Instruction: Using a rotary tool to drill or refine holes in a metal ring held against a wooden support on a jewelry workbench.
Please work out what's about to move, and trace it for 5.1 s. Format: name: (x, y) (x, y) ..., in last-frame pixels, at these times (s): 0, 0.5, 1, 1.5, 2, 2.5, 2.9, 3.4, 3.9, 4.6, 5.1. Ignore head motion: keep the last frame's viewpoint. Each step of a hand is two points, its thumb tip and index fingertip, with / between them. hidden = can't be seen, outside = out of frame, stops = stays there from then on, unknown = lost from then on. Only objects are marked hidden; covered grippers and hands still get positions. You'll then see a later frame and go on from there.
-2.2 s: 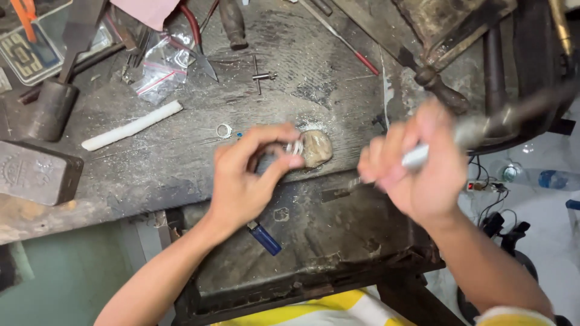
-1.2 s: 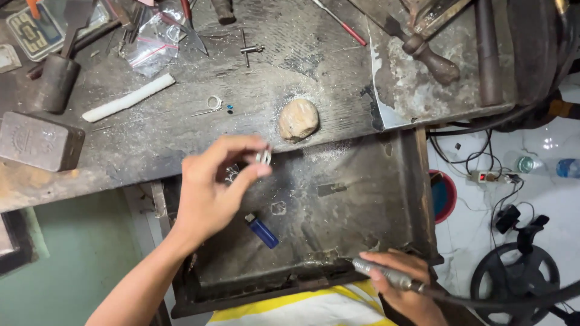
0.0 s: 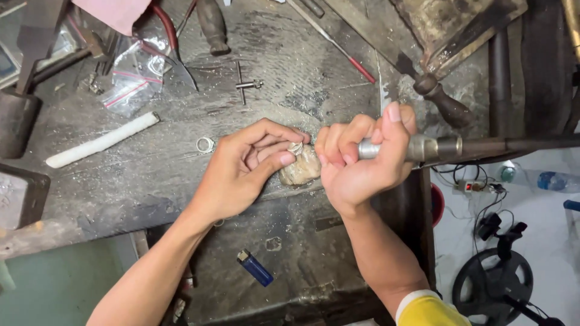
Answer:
metal rotary tool handpiece: (391, 149) (384, 152) (382, 154) (381, 151) (381, 152) (376, 153) (385, 157) (384, 155) (379, 158) (377, 158) (385, 162)
left hand: (294, 156)/(299, 142) (290, 152)/(287, 156) (293, 154)/(284, 158) (293, 153)/(276, 161) (291, 152)/(279, 160) (293, 155)/(279, 159) (293, 152)/(277, 159) (293, 151)/(289, 155) (295, 152)/(281, 157) (293, 151)/(279, 156) (293, 150)/(286, 155)
right hand: (395, 110)/(379, 137) (389, 115)/(375, 139) (385, 121)/(377, 140) (364, 123)/(367, 146) (360, 127)/(366, 146) (351, 129)/(359, 150) (369, 132)/(372, 151) (368, 131)/(372, 150) (362, 133)/(367, 150) (353, 134)/(365, 147) (371, 139)/(373, 152)

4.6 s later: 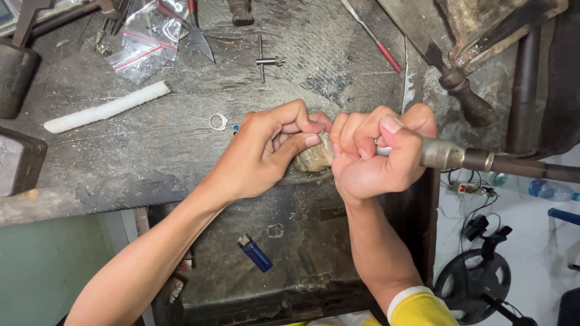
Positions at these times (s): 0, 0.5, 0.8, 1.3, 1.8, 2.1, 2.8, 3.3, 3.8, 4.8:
metal rotary tool handpiece: (408, 150) (417, 155) (414, 149) (409, 147) (409, 150) (420, 155) (426, 153) (425, 152) (422, 150) (412, 149)
left hand: (316, 136)/(301, 141) (316, 135)/(308, 141) (315, 133)/(307, 141) (315, 135)/(300, 142) (315, 136)/(302, 141) (317, 138)/(318, 128) (323, 134)/(329, 116) (332, 145)/(317, 142) (314, 124)/(322, 119) (315, 133)/(317, 136)
right hand: (385, 124)/(396, 138) (404, 130)/(405, 144) (401, 123)/(404, 139) (385, 121)/(397, 136) (387, 126)/(392, 142) (408, 129)/(409, 145) (415, 127)/(415, 146) (419, 127)/(415, 145) (415, 124)/(411, 142) (406, 124)/(405, 140)

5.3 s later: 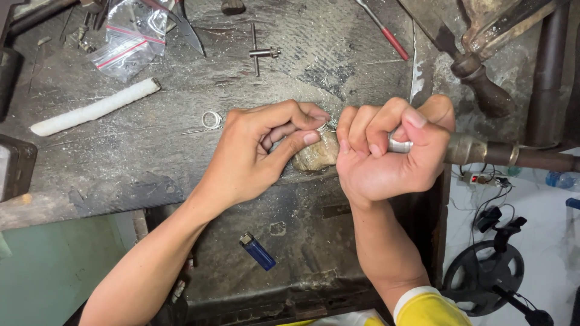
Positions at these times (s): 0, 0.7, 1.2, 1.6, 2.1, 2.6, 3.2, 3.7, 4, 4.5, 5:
left hand: (319, 134)/(310, 139) (308, 131)/(304, 142) (317, 135)/(323, 123) (317, 137)/(303, 140) (306, 136)/(304, 143) (317, 137)/(304, 142) (317, 138)/(305, 141) (305, 138)/(303, 144) (307, 138)/(301, 143) (310, 137)/(299, 143) (314, 136)/(300, 144)
right hand: (410, 119)/(409, 137) (400, 112)/(406, 130) (415, 116)/(414, 133) (408, 116)/(411, 132) (400, 114)/(409, 129) (400, 115)/(406, 132) (405, 122)/(407, 138) (399, 124)/(407, 135) (397, 124)/(406, 135) (394, 122)/(407, 135) (392, 123)/(404, 136)

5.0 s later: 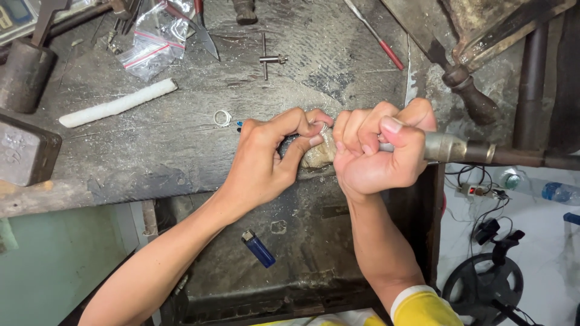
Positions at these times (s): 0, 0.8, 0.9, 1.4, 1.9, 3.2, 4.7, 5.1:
metal rotary tool handpiece: (410, 146) (417, 143) (415, 143) (410, 142) (408, 140) (405, 147) (396, 152) (391, 152)
left hand: (316, 136)/(304, 142) (318, 136)/(312, 137) (316, 135)/(314, 138) (314, 134)/(308, 139) (302, 133)/(304, 141) (312, 138)/(310, 140) (318, 142)/(321, 128) (316, 142)/(317, 138)
right hand: (386, 124)/(397, 136) (401, 125)/(407, 135) (397, 125)/(406, 135) (392, 125)/(401, 135) (387, 124)/(398, 134) (394, 130)/(400, 139) (388, 134)/(397, 141) (381, 135)/(391, 142)

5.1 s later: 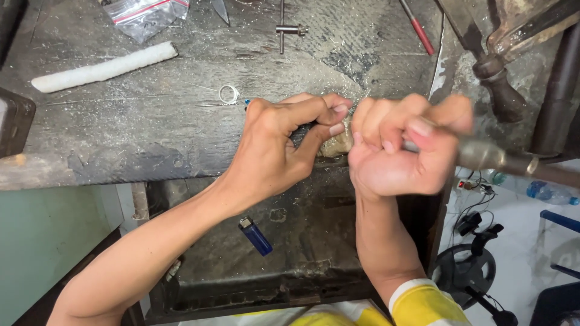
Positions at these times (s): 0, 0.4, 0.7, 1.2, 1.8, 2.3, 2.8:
silver ring: (346, 120) (346, 114) (343, 109) (342, 110) (335, 107) (329, 111) (335, 137)
metal rotary tool handpiece: (433, 145) (475, 162) (510, 155) (516, 119) outside outside outside
left hand: (336, 126)/(339, 123) (343, 122)/(336, 121) (343, 123)/(344, 92) (339, 121)/(343, 87) (332, 123)/(331, 90) (329, 123)/(334, 102) (337, 155)/(337, 137)
right hand: (416, 125)/(427, 133) (469, 145)/(466, 155) (506, 135)/(489, 148) (535, 91)/(519, 125) outside outside (505, 158)/(516, 135)

